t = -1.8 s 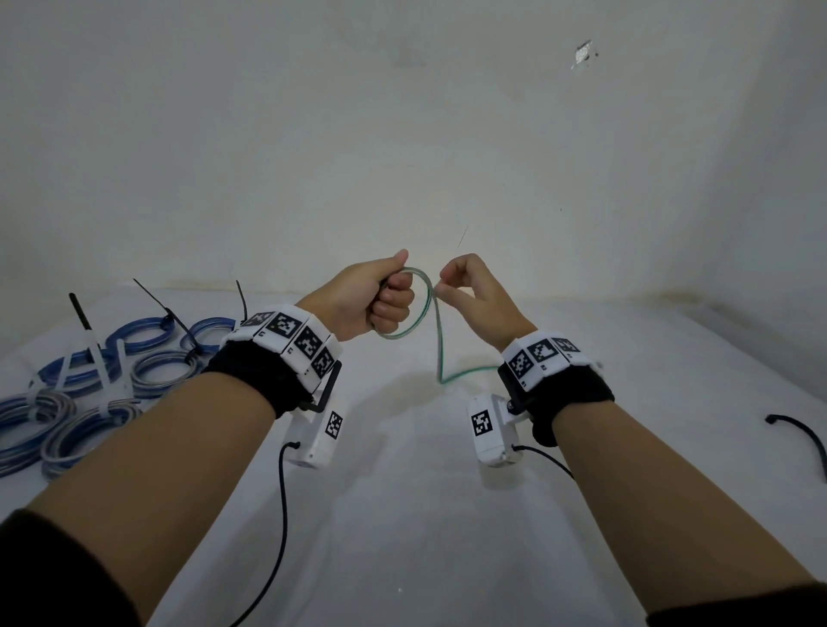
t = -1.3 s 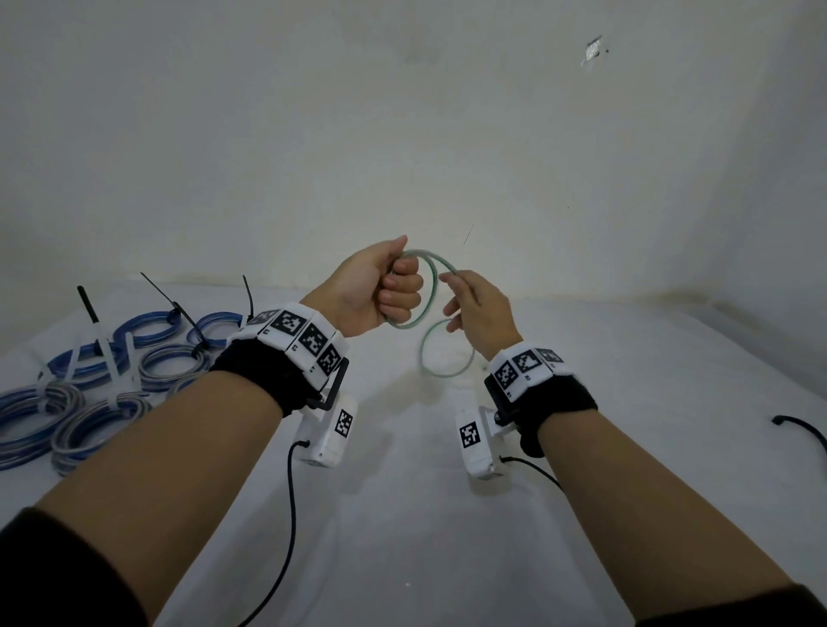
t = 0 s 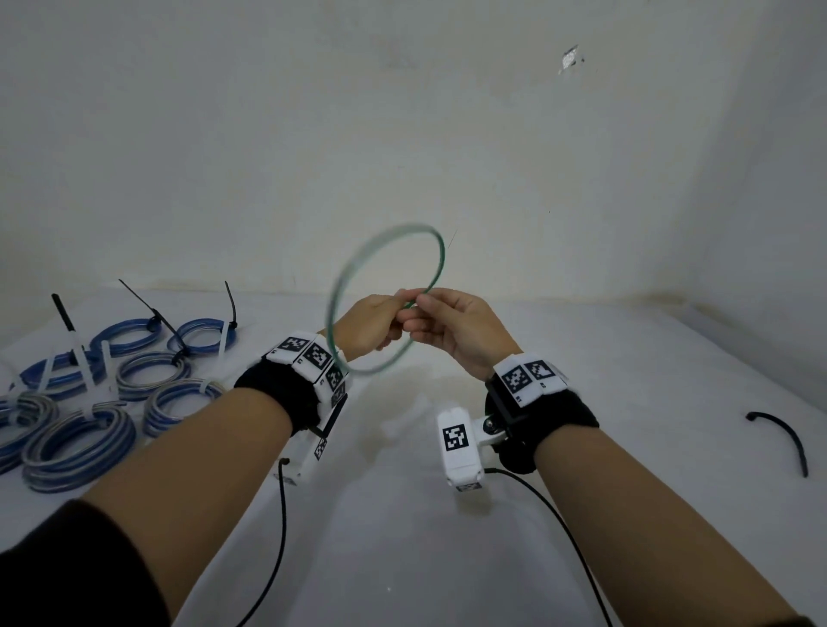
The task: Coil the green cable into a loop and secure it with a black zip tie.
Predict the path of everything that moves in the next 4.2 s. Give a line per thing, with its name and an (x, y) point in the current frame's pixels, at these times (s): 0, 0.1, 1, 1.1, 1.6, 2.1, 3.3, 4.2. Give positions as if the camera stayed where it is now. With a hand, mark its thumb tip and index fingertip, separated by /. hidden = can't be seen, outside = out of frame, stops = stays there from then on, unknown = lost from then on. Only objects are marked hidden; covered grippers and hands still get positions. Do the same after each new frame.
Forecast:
green cable: (388, 295) (390, 271) (408, 300) (400, 308) (374, 293) (362, 302) (404, 296) (406, 295)
left hand: (408, 287)/(408, 321) (411, 283)/(413, 323) (380, 234)/(391, 243) (366, 237)/(379, 246) (315, 234)/(329, 238) (301, 239)/(314, 242) (377, 246)/(389, 269) (389, 258)/(409, 273)
right hand: (419, 300)/(403, 298) (431, 288)/(418, 297) (427, 325)/(428, 315) (418, 327)/(413, 323) (419, 343)/(413, 329) (448, 351)/(420, 343) (445, 321)/(451, 306) (428, 312)/(432, 306)

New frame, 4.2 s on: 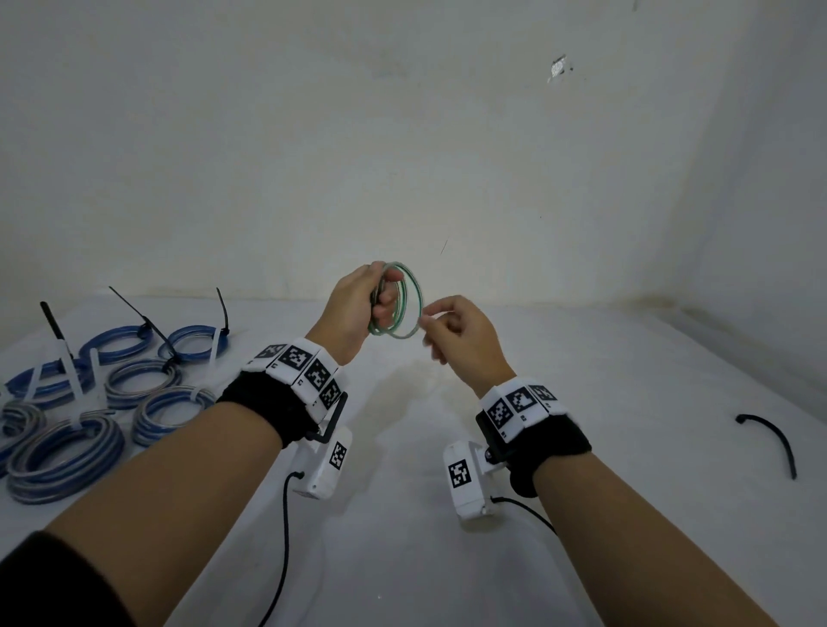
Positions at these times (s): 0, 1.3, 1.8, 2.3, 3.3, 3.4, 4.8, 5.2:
green cable: (397, 301) (435, 345) (455, 332) (537, 333) (734, 355) (724, 353) (415, 313) (395, 322)
black zip tie: (778, 433) (778, 433) (778, 433) (778, 433) (789, 426) (789, 414) (438, 266) (425, 277)
left hand: (380, 264)/(400, 279) (430, 291)/(427, 305) (433, 300)/(452, 316) (523, 293)/(534, 311) (720, 317)/(727, 339) (711, 314)/(717, 335) (402, 275)/(408, 297) (389, 282)/(392, 305)
right hand: (420, 318)/(424, 311) (429, 315)/(438, 314) (460, 300)/(462, 304) (548, 300)/(552, 298) (780, 444)/(790, 452) (780, 441)/(794, 449) (437, 274)/(429, 282) (427, 280)/(417, 287)

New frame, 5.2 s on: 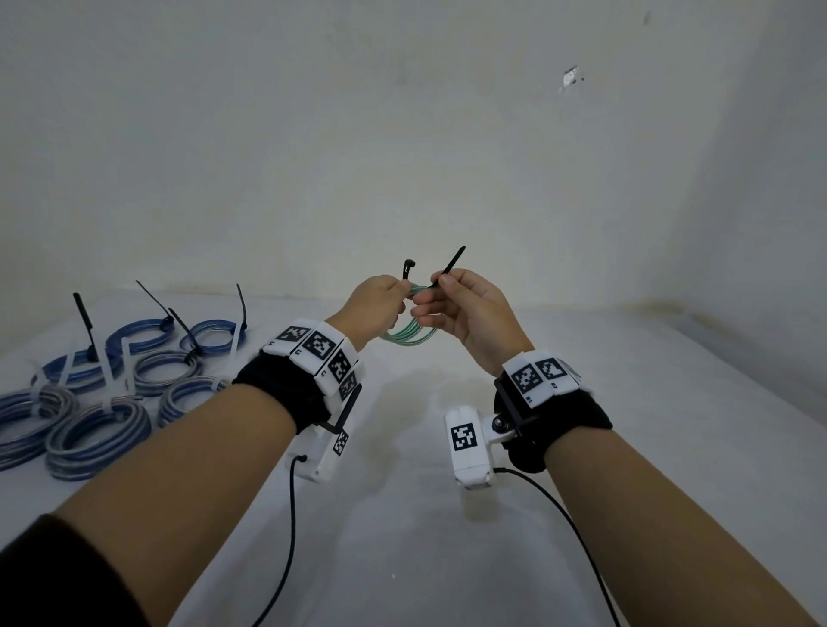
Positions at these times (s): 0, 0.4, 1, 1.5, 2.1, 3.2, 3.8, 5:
green cable: (411, 318) (426, 318) (423, 328) (423, 331) (418, 340) (434, 346) (422, 341) (423, 340)
black zip tie: (442, 274) (441, 275) (439, 299) (443, 301) (446, 305) (460, 296) (441, 298) (452, 281)
left hand: (406, 279)/(409, 301) (419, 271)/(429, 286) (424, 277)/(424, 287) (427, 285)/(427, 294) (431, 293)/(430, 300) (446, 293)/(453, 298) (428, 287)/(433, 290) (432, 283)/(433, 293)
right hand: (443, 278)/(433, 284) (444, 273)/(443, 272) (442, 285)/(442, 300) (447, 286)/(446, 303) (450, 289)/(445, 289) (475, 276)/(474, 277) (441, 287)/(442, 296) (438, 283)/(439, 291)

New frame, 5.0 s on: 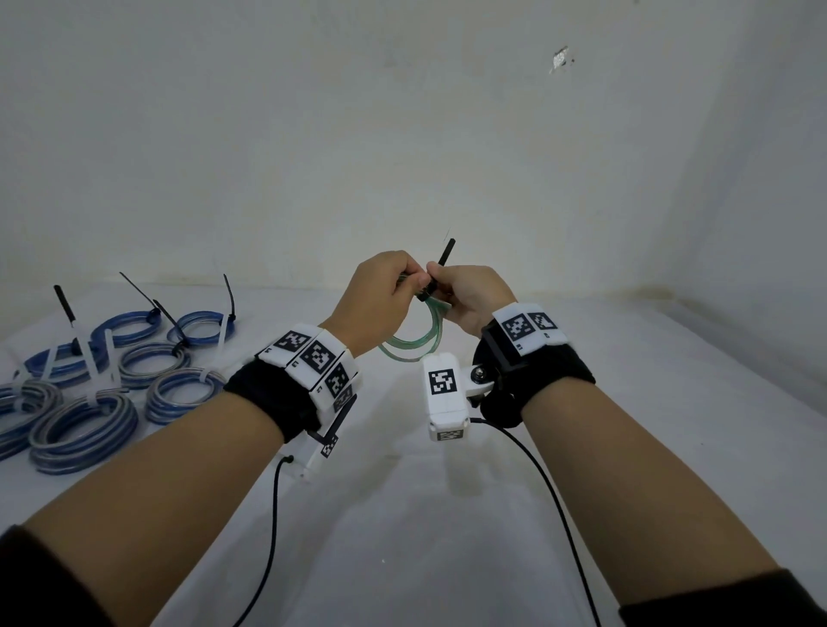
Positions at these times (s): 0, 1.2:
green cable: (411, 328) (312, 282)
black zip tie: (438, 268) (328, 220)
left hand: (419, 270)/(420, 280) (293, 263)/(299, 282)
right hand: (426, 271)/(426, 278) (341, 261)/(333, 254)

